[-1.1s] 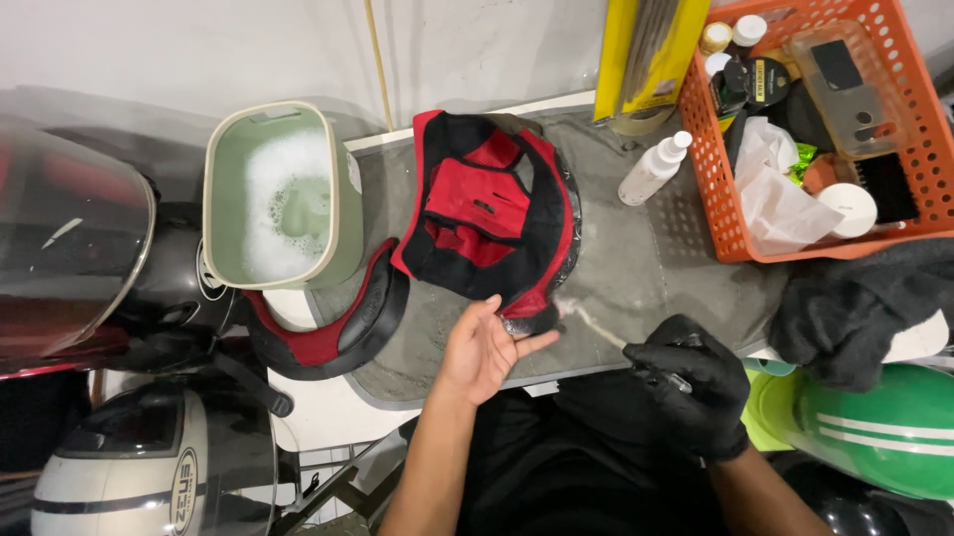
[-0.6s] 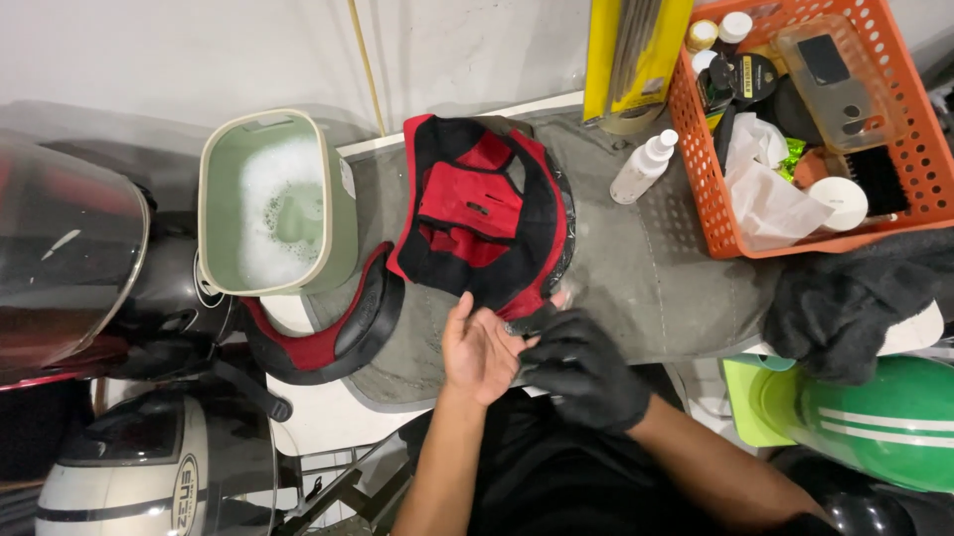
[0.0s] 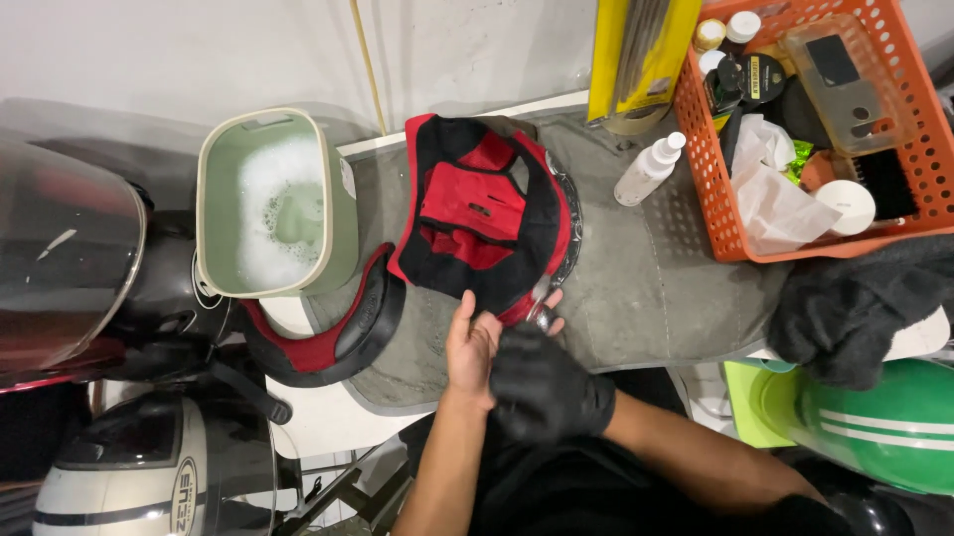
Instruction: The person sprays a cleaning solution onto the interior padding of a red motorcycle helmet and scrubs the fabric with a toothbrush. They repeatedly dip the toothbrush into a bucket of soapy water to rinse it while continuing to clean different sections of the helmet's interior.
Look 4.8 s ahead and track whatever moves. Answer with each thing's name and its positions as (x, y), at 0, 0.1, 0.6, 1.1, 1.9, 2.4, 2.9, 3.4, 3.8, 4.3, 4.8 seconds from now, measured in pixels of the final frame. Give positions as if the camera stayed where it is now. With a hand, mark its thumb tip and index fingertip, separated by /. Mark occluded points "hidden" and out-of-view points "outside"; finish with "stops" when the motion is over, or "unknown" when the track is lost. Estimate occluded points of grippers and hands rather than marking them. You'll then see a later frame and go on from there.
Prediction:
toothbrush: (532, 319) (528, 323) (514, 344) (523, 329) (541, 313) (510, 342) (501, 358) (536, 311) (498, 361) (514, 343) (529, 326)
left hand: (470, 292)/(509, 327) (478, 312)/(473, 305) (467, 298)/(493, 275) (457, 286)/(525, 271) (453, 292)/(521, 275) (475, 313)/(468, 281) (463, 298)/(487, 271) (474, 316)/(476, 284) (481, 322)/(452, 294) (454, 294)/(504, 276) (450, 293)/(502, 276)
right hand: (496, 404)/(506, 398) (501, 402)/(510, 399) (489, 437)/(496, 428) (488, 435)/(495, 428) (502, 402)/(502, 399) (489, 434)/(482, 410) (481, 462)/(485, 444) (496, 414)/(484, 391) (477, 457)/(482, 444) (493, 390)/(498, 385) (497, 393)/(501, 393)

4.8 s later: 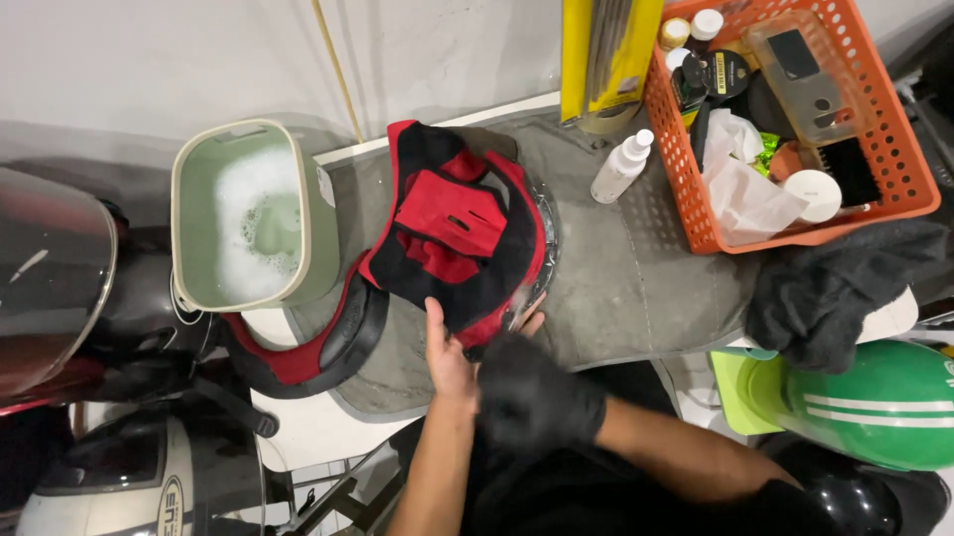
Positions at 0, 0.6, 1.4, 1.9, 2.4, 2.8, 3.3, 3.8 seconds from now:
toothbrush: (511, 328) (507, 331) (477, 375) (472, 387) (485, 386) (519, 334) (513, 339) (506, 358)
left hand: (434, 298)/(485, 279) (432, 301)/(501, 282) (452, 323)/(457, 285) (439, 309)/(473, 273) (418, 295)/(480, 264) (420, 301)/(492, 267) (419, 305)/(475, 270) (413, 305)/(492, 287)
right hand: (481, 396)/(485, 395) (480, 407)/(490, 409) (472, 489)/(464, 462) (487, 499)/(495, 478) (497, 472)/(506, 454) (497, 432)/(509, 428) (492, 435)/(507, 432) (486, 461)/(499, 451)

